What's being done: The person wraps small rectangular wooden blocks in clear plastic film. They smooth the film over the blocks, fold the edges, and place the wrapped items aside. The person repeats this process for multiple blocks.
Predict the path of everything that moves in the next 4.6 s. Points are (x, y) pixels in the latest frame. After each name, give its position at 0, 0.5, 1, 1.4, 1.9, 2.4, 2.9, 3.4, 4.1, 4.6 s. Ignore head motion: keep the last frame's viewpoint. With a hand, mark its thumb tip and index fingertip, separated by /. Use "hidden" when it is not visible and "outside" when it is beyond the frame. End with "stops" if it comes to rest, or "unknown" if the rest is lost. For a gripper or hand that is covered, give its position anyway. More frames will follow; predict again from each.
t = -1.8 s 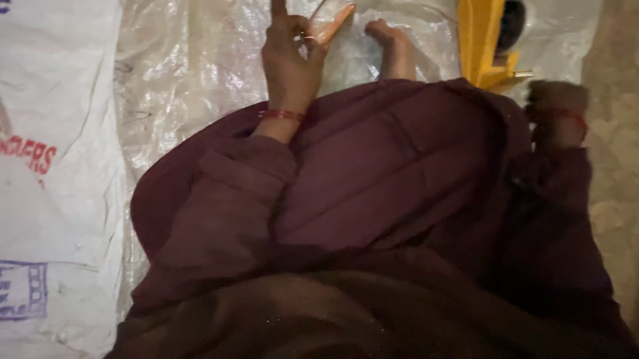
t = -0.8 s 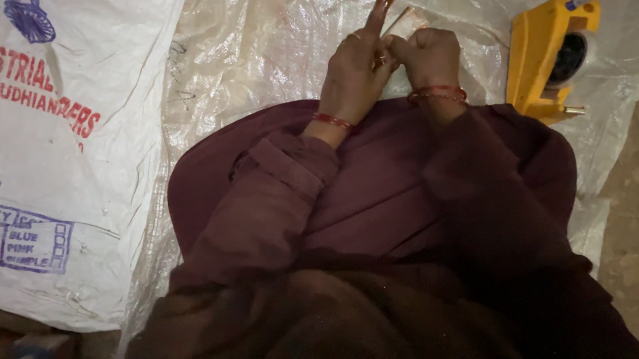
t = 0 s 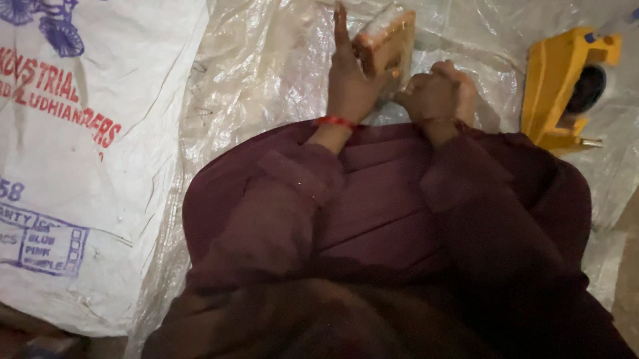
long orange and green box wrapped in clear film: (385, 45) (376, 49) (386, 72) (388, 50) (386, 62) (385, 64) (389, 52) (383, 78) (370, 70) (415, 89)
left hand: (391, 64)/(339, 10) (383, 53)/outside (375, 86)/(383, 12) (378, 69)/(384, 6) (379, 67)/(386, 15) (392, 71)/(376, 13) (379, 62)/outside (394, 86)/(428, 19) (407, 75)/(427, 10) (455, 94)/(480, 34)
right hand: (394, 89)/(410, 90) (635, 114)/(633, 118) (612, 136)/(623, 130) (589, 154)/(593, 156) (445, 66)/(442, 67) (403, 60)/(408, 78) (434, 56)/(433, 67) (616, 142)/(618, 148) (590, 155)/(592, 154) (456, 95)/(460, 99)

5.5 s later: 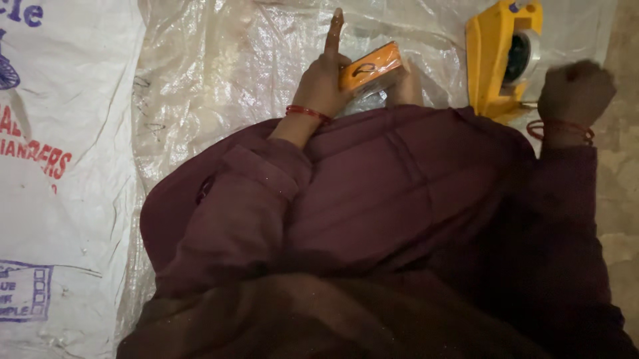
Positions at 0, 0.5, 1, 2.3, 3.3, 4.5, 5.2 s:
long orange and green box wrapped in clear film: (364, 72) (377, 64) (400, 65) (362, 69) (357, 73) (357, 52) (360, 50)
left hand: (357, 86)/(333, 12) (369, 84)/(334, 15) (389, 92)/(362, 21) (357, 52)/(313, 22) (358, 58)/(330, 6) (394, 83)/(407, 41) (402, 80)/(418, 56)
right hand: (555, 77)/(555, 82) (556, 106)/(560, 105) (514, 118)/(522, 121) (396, 84)/(395, 71) (475, 64)/(471, 61) (484, 71)/(476, 70) (390, 54)/(401, 72)

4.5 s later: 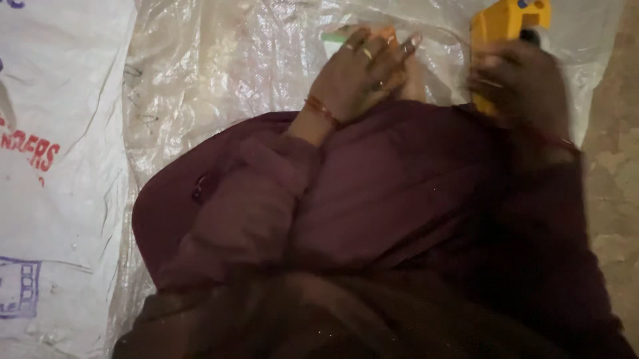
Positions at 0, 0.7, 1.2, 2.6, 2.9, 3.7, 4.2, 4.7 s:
long orange and green box wrapped in clear film: (364, 42) (367, 41) (359, 11) (345, 3) (344, 1) (350, 7) (354, 19) (349, 5)
left hand: (400, 76)/(416, 32) (408, 74)/(427, 47) (373, 50)/outside (352, 27)/outside (358, 22)/outside (355, 19)/outside (357, 32)/outside (358, 24)/outside
right hand: (492, 67)/(484, 66) (397, 47)/(407, 65) (397, 45)/(405, 23) (368, 37)/(366, 19) (360, 25)/(356, 20) (550, 109)/(548, 100) (532, 142)/(535, 144) (377, 53)/(371, 43)

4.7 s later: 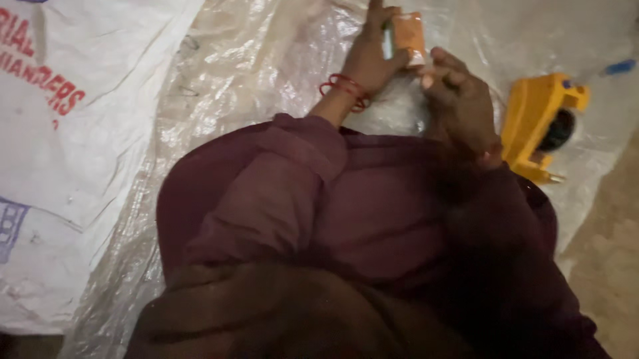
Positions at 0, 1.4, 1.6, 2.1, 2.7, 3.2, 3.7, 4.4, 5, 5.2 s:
long orange and green box wrapped in clear film: (404, 38) (388, 58) (390, 60) (388, 77) (408, 67) (402, 67) (398, 62) (401, 57) (386, 70) (384, 93)
left hand: (407, 56)/outside (355, 9)/(330, 16) (364, 21)/(341, 27) (368, 92)/(389, 30) (391, 103)/(385, 28) (389, 98)/(382, 27) (386, 93)/(381, 31) (389, 82)/(375, 23) (386, 65)/(339, 24) (382, 66)/(348, 37)
right hand: (427, 86)/(423, 75) (412, 60)/(408, 46) (407, 55)/(409, 39) (463, 86)/(464, 66) (569, 162)/(581, 163) (571, 193)/(579, 188) (526, 133)/(525, 125) (400, 69)/(401, 84) (414, 77)/(401, 83) (374, 100)/(390, 96)

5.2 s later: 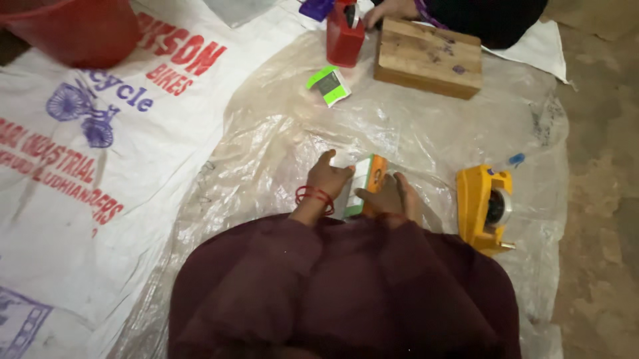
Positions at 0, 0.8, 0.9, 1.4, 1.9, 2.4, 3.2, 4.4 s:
long orange and green box wrapped in clear film: (365, 185) outside outside hidden hidden hidden hidden hidden
short green box with white socket picture: hidden hidden hidden hidden outside (115, 262) (169, 220) (169, 220)
left hand: (357, 166)/(334, 145) outside outside outside outside (76, 259)/(70, 258) (272, 187)/(259, 161) (333, 151)/(324, 123)
right hand: (359, 190)/(376, 187) (349, 200)/(353, 197) (355, 193)/(359, 191) (371, 179)/(372, 181) (371, 176)/(370, 180) (371, 172)/(369, 177) (493, 304)/(492, 306) (378, 183)/(408, 152)

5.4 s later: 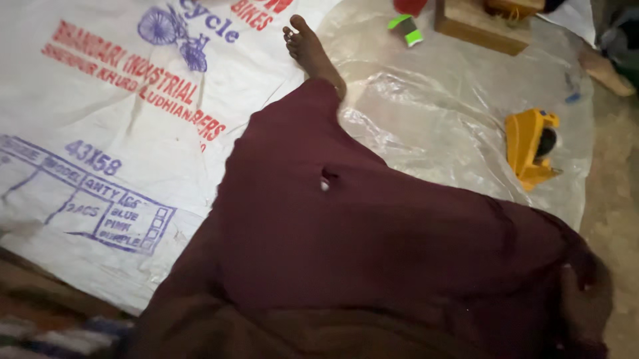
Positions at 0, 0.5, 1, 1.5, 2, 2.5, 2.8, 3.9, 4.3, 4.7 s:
short green box with white socket picture: (231, 157) (195, 154) (169, 172) stops
left hand: (298, 183)/(277, 158) (235, 156)/(197, 137) (225, 182)/(177, 157) (211, 139)/(179, 93) (317, 106)/(266, 80) (288, 103)/(274, 83) (442, 207)/(445, 176) (511, 245)/(514, 212) (481, 208)/(486, 196) (431, 176)/(440, 164)

